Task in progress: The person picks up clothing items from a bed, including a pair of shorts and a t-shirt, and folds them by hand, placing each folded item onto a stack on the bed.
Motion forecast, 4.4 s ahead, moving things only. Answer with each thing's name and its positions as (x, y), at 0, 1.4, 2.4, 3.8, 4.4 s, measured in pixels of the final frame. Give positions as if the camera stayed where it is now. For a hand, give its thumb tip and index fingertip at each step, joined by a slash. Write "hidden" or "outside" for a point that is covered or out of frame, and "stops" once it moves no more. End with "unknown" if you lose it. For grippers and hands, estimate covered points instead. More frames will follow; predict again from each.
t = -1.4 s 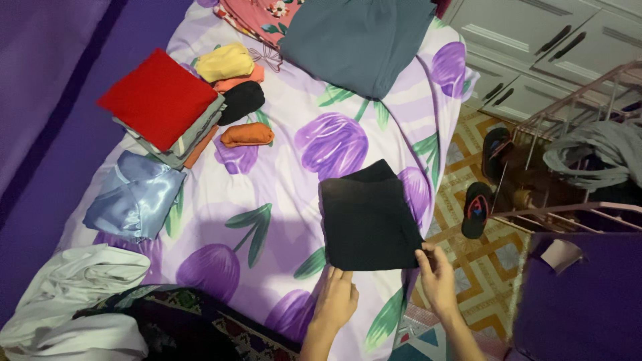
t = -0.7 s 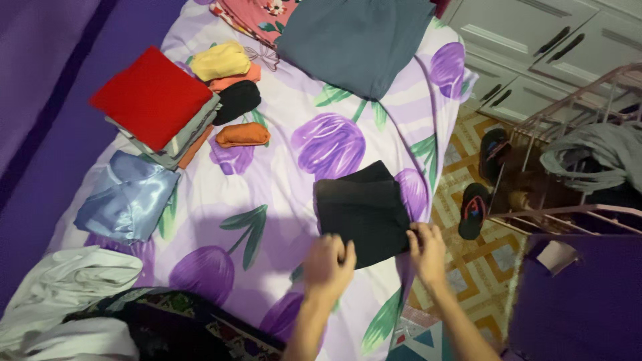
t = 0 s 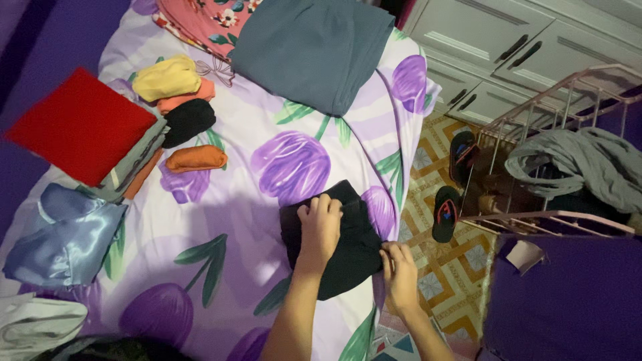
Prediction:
folded black shorts: (339, 243) (308, 269) (277, 160) (250, 3) outside
left hand: (340, 216)/(337, 209) (250, 355)/(267, 331) (197, 198)/(204, 170) (205, 128)/(215, 119) (16, 355)/(36, 337)
right hand: (383, 253)/(384, 247) (334, 297)/(320, 290) (289, 128)/(283, 129) outside (24, 243)/(14, 239)

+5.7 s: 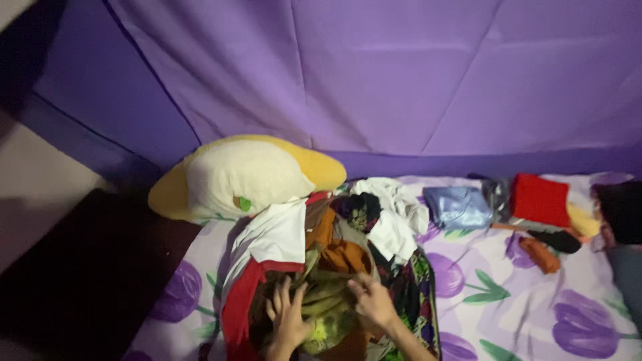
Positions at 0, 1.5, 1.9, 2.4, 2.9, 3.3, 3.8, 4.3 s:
green tie-dye t-shirt: (323, 306) outside outside outside outside outside outside outside
left hand: (314, 319)/(301, 280) outside (562, 305)/(568, 286) (637, 317)/outside outside/(592, 360) outside (490, 284)/(502, 278) outside
right hand: (354, 283)/(359, 275) outside outside outside outside outside outside outside

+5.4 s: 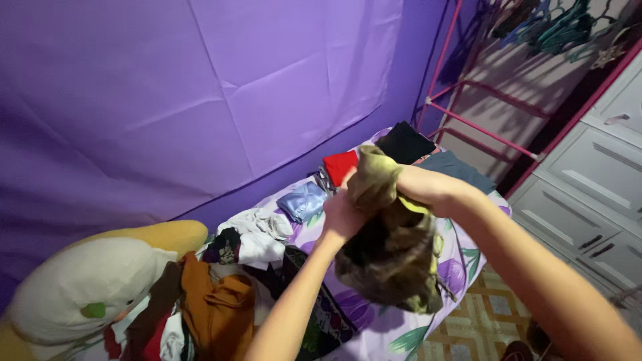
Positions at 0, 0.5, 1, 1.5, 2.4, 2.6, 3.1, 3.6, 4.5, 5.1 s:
green tie-dye t-shirt: (389, 239) (381, 251) (341, 249) (343, 230) (348, 247) (342, 247) (345, 289) (352, 294) (354, 296) (354, 303)
left hand: (378, 206)/(353, 172) (347, 210)/(351, 206) (318, 195)/(338, 195) (324, 191)/(344, 193) (321, 196)/(344, 196) (303, 197)/(325, 199) (345, 241)/(333, 237) (331, 252)/(338, 244) (339, 248)/(341, 243) (341, 251)/(340, 247)
right hand: (373, 182)/(362, 194) (434, 227)/(432, 207) (387, 198)/(385, 194) (339, 201)/(329, 201) (356, 213)/(344, 215) (367, 226)/(363, 224) (376, 239)/(357, 228) (362, 256)/(360, 243) (363, 274)/(357, 267) (344, 265)/(349, 264)

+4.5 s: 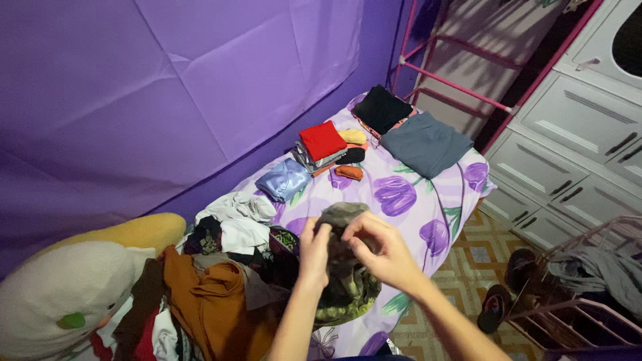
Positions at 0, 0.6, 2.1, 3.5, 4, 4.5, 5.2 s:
green tie-dye t-shirt: (346, 271) (347, 275) (351, 262) (329, 235) (328, 224) (353, 218) (357, 210)
left hand: (327, 223)/(329, 218) (330, 226)/(328, 222) (327, 211)/(324, 206) (300, 162)/(304, 132) (197, 160)/(190, 153) (219, 174)/(217, 160) (354, 225)/(352, 213)
right hand: (354, 249)/(347, 242) (334, 239)/(340, 237) (373, 196)/(359, 185) (349, 235)/(349, 226) (391, 189)/(388, 196) (382, 151)/(372, 164) (397, 104)/(382, 118)

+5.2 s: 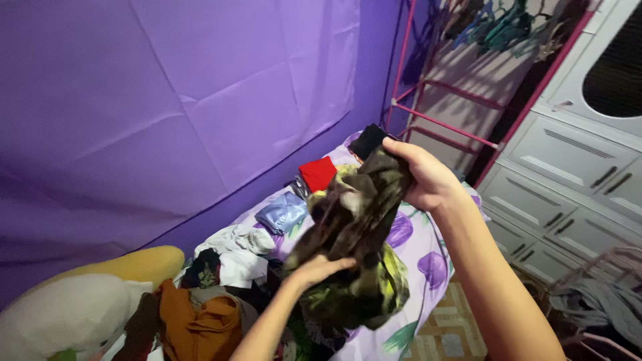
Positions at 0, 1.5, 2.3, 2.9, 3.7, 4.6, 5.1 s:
green tie-dye t-shirt: (353, 241) (329, 267) (336, 248) (329, 249) (312, 230) (335, 271) (346, 241)
left hand: (351, 257)/(349, 245) (277, 190)/(302, 192) (267, 207)/(276, 204) (262, 192)/(275, 190) (219, 147)/(276, 146) (323, 231)/(329, 227) (330, 199)/(351, 205)
right hand: (384, 144)/(371, 156) (362, 220)/(343, 223) (437, 203)/(417, 189) (469, 195)/(472, 175) (363, 273)/(367, 225) (332, 226)/(328, 226) (360, 279)/(358, 241)

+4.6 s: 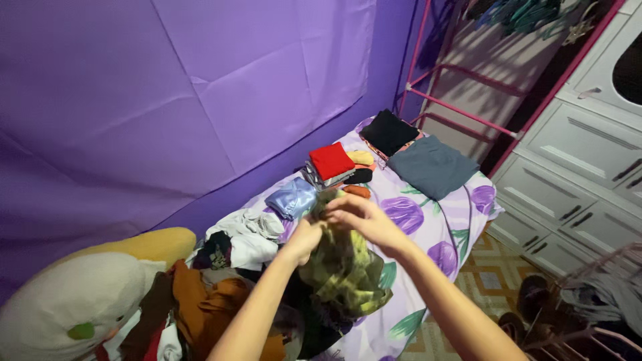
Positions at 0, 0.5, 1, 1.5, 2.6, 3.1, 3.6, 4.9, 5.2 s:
green tie-dye t-shirt: (341, 261) (352, 232) (343, 230) (368, 257) (368, 262) (365, 251) (334, 247) (396, 127) (434, 131)
left hand: (330, 220)/(335, 216) (337, 188)/(359, 195) (313, 193)/(326, 195) (356, 250)/(350, 231) (337, 237)/(337, 232) (318, 174)/(321, 171) (256, 153)/(264, 153) (241, 28)/(252, 18) (267, 38)/(280, 27)
right hand: (338, 217)/(335, 216) (366, 271)/(365, 232) (386, 239)/(384, 222) (386, 218)/(382, 209) (421, 207)/(413, 198) (421, 220)/(419, 212) (442, 234)/(444, 229) outside outside

